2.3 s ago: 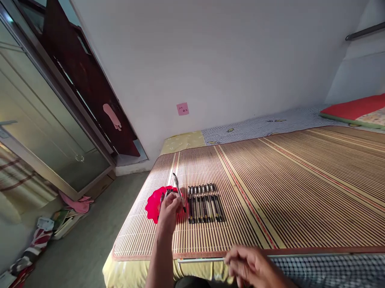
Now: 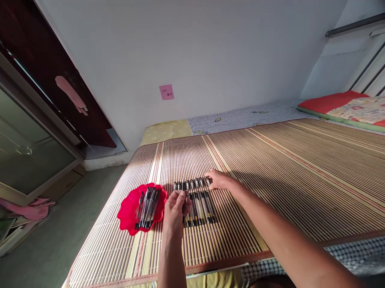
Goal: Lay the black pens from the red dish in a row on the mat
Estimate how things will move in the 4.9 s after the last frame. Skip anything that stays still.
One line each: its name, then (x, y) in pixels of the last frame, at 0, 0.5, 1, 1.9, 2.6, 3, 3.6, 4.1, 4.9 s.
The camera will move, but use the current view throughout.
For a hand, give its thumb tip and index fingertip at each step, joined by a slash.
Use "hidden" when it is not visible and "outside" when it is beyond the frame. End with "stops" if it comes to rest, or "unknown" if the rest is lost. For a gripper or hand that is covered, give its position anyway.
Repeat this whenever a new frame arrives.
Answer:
black pen with clear barrel: (183, 203) (184, 202) (183, 203) (202, 199) (201, 200) (202, 200) (196, 206) (199, 206) (187, 206)
thin pen refill: hidden hidden hidden hidden hidden hidden (208, 191) (206, 188) (218, 203)
left hand: (185, 190)/(186, 195) (187, 190)/(187, 197) (186, 190)/(186, 195) (206, 191)/(209, 198) (206, 194)/(204, 205) (209, 197)/(203, 204) (201, 194)/(198, 199) (204, 196)/(202, 203) (191, 192)/(193, 195)
right hand: (212, 190)/(205, 180) (208, 190)/(203, 178) (210, 172)/(208, 166) (204, 180)/(203, 184) (203, 183)/(203, 188) (206, 180)/(206, 185) (216, 175)/(214, 176) (209, 176)/(206, 178) (215, 186)/(216, 188)

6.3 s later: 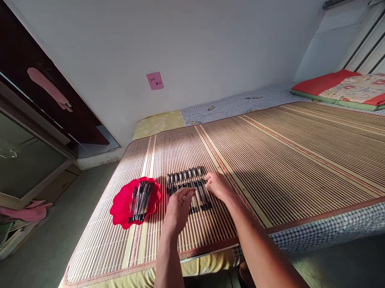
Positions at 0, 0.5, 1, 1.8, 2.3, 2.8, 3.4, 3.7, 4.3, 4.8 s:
black pen with clear barrel: (189, 197) (205, 192) (207, 193) (207, 194) (208, 194) stops
left hand: (192, 189)/(195, 191) (202, 200)/(215, 197) (202, 200)/(215, 199) (202, 201)/(212, 196) (201, 201)/(210, 195) (199, 199)/(207, 194) (180, 187)/(179, 201) (169, 190)/(161, 214) (146, 201)/(148, 203) (133, 200)/(130, 204)
right hand: (210, 183)/(204, 180) (209, 184)/(204, 180) (210, 183)/(203, 180) (209, 184)/(204, 181) (207, 184)/(203, 177) (207, 184)/(203, 177) (210, 170)/(208, 176) (227, 152)/(229, 167) (226, 153)/(237, 165) (228, 151)/(238, 164)

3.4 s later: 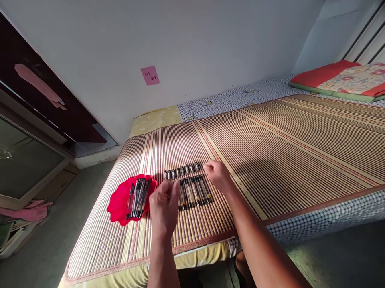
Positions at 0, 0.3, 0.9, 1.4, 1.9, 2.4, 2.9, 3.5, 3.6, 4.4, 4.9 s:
black pen with clear barrel: (131, 201) (131, 201) (130, 199) (130, 198) (169, 182) (189, 183) (191, 186) (178, 188) (177, 189) (171, 188) (169, 188)
clear and black pen cap: hidden hidden hidden hidden (168, 165) (193, 167) (240, 145) (193, 171) (191, 174) (216, 155) (201, 164)
left hand: (175, 184)/(175, 197) (164, 187)/(156, 210) (142, 198)/(144, 199) (130, 197)/(127, 201) (171, 178)/(172, 180) (193, 179)/(194, 186) (193, 182)/(197, 186) (194, 180)/(190, 179) (193, 180)/(189, 179) (172, 176)/(182, 176) (170, 176)/(179, 176)
right hand: (207, 165)/(205, 171) (222, 147)/(225, 162) (221, 148)/(233, 160) (224, 146)/(234, 158) (209, 152)/(204, 157) (188, 170)/(188, 172) (236, 141)/(235, 147) (189, 171)/(195, 172) (186, 171)/(192, 175) (208, 155)/(211, 158) (200, 165)/(201, 165)

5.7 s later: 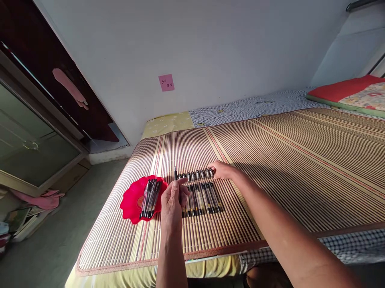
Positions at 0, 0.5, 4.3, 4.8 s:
right hand: (216, 180)/(208, 172) (215, 179)/(208, 172) (203, 175)/(197, 167) (202, 179)/(196, 171)

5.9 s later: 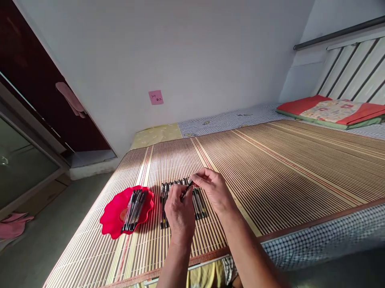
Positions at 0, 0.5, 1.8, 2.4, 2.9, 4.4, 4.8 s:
black pen with clear barrel: (184, 194) (187, 192) (195, 201) (183, 201) (188, 200) (184, 198) (193, 193)
thin pen refill: hidden hidden hidden (212, 177) (196, 181) (207, 196) hidden
left hand: (190, 186)/(189, 192) (194, 187)/(191, 192) (198, 187)/(200, 197) (191, 187)/(192, 195) (193, 186)/(193, 194) (191, 184)/(193, 194) (193, 185)/(202, 195)
right hand: (189, 175)/(193, 178) (191, 176)/(192, 180) (198, 181)/(195, 181) (218, 164)/(217, 163) (198, 171)/(194, 172) (198, 180)/(199, 187) (194, 175)/(191, 179)

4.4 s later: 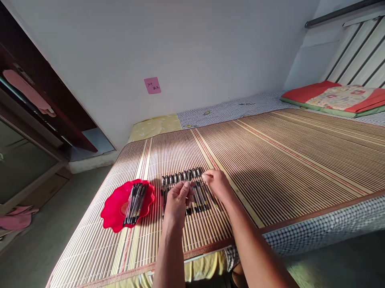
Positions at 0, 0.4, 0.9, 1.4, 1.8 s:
black pen with clear barrel: (185, 193) (194, 188) (195, 188) (212, 192) (209, 193)
left hand: (192, 179)/(194, 188) (195, 180)/(204, 190) (200, 180)/(203, 187) (179, 178)/(181, 182) (182, 179)/(185, 182)
right hand: (198, 174)/(200, 180) (196, 169)/(192, 174) (191, 169)/(190, 176) (205, 175)/(207, 178) (205, 182)/(203, 183)

